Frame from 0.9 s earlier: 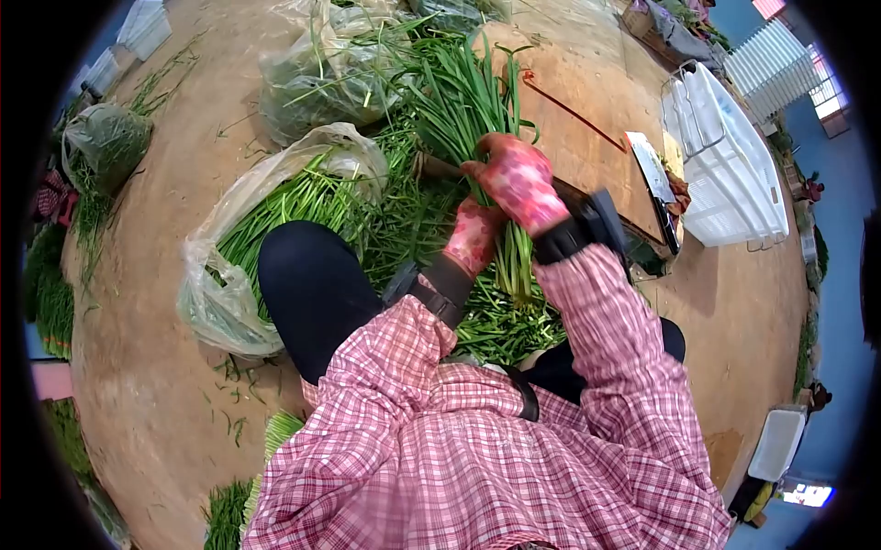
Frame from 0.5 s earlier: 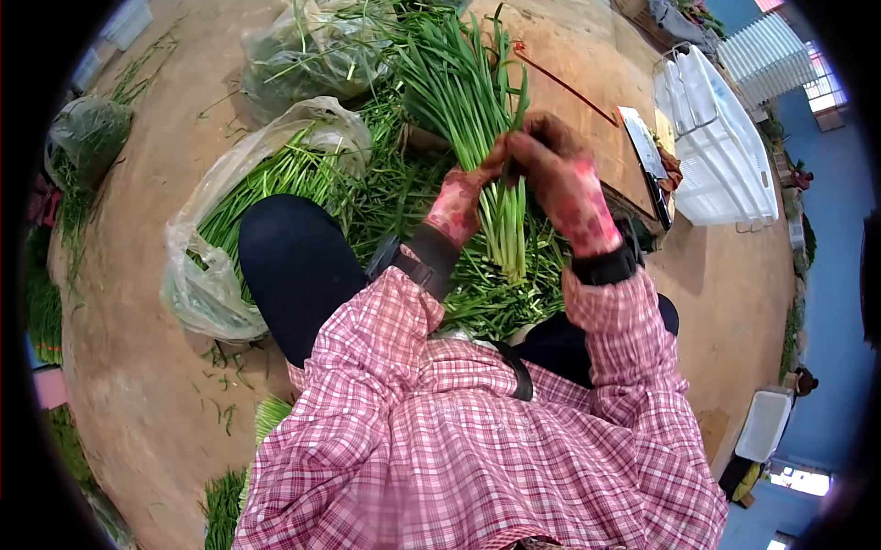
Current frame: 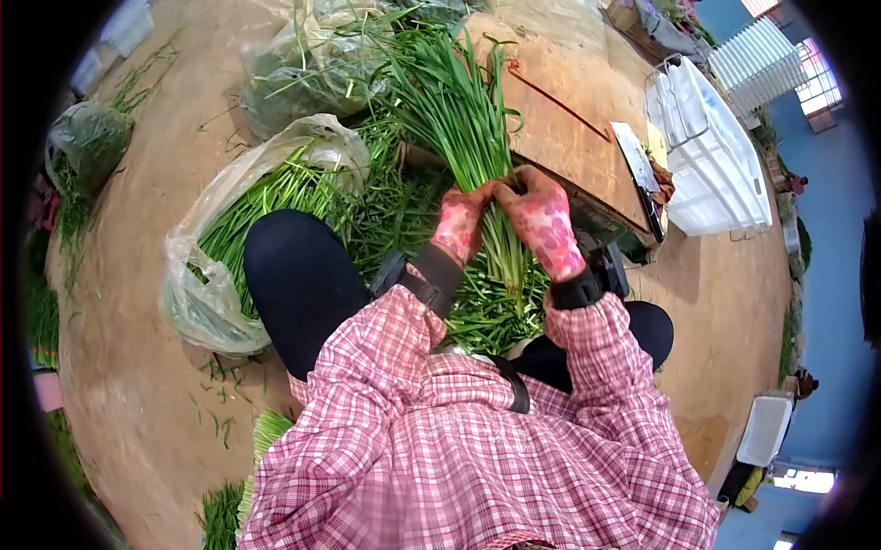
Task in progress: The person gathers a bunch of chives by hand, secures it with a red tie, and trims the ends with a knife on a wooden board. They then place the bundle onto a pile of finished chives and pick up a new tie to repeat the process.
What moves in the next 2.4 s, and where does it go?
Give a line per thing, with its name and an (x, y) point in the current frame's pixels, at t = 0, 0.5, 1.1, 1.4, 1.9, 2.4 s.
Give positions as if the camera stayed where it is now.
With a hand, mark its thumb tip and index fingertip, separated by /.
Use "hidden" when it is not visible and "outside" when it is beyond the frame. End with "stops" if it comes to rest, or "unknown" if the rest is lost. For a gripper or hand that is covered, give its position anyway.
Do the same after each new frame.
bunch of green chives: (474, 144) (477, 146) (465, 139) (486, 121) outside (484, 17)
left hand: (490, 182)/(497, 177) (479, 167)/(505, 176) (492, 195)/(492, 189) (499, 215)/(496, 189) (577, 71)/(571, 25) (522, 60)/(519, 48)
right hand: (499, 186)/(509, 183) (595, 268)/(606, 251) (501, 200)/(499, 190) (502, 163)/(488, 156) (570, 24)/(571, 0) (575, 53)/(570, 40)

